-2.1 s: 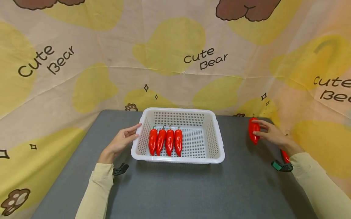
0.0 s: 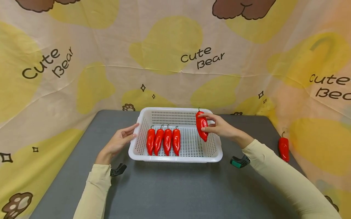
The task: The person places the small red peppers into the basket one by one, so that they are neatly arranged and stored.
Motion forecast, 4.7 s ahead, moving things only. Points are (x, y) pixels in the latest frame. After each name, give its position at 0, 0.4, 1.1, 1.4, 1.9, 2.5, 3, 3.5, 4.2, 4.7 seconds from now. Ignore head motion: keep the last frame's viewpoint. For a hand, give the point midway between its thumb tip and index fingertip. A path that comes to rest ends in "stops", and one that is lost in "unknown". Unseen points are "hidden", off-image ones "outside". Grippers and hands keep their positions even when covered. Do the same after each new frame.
small red pepper: (202, 126) (190, 134) (186, 140) stops
right hand: (198, 124) (185, 133) (182, 138) (181, 139) (181, 140) (179, 142) (180, 140) (183, 133) (198, 124) (229, 119)

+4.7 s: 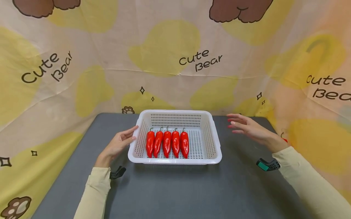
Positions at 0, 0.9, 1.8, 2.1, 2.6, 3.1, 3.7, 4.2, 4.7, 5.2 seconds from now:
small red pepper: (285, 141) (285, 141) (279, 149) (276, 149) (267, 144) (259, 136) (246, 132) (240, 131) (233, 128) (227, 125)
right hand: (227, 121) (267, 135) (278, 147) (274, 147) (261, 139) (254, 132) (244, 128) (238, 127) (232, 124) (227, 122)

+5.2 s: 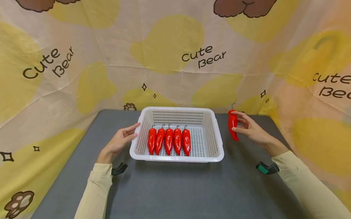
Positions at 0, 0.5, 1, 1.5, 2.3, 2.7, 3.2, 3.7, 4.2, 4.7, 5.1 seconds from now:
small red pepper: (233, 125) (225, 124) (218, 126) (210, 128) (200, 131) (199, 130) (196, 132) (195, 135) (195, 138) (194, 141) (194, 142)
right hand: (229, 121) (222, 120) (215, 122) (208, 125) (197, 127) (195, 127) (192, 128) (190, 131) (190, 133) (189, 136) (189, 136)

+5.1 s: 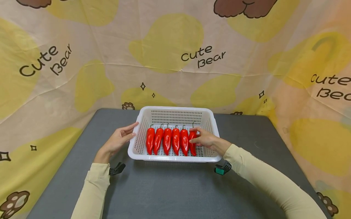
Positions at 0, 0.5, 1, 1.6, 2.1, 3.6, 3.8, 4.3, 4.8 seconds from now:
right hand: (187, 136) (187, 137) (187, 136) (187, 135) (188, 134) (194, 121) (196, 120) (199, 117) (202, 117)

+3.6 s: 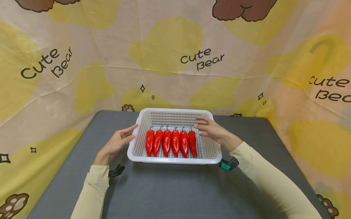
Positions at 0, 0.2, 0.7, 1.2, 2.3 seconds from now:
right hand: (193, 123) (195, 121) (198, 119) (201, 119) (217, 115)

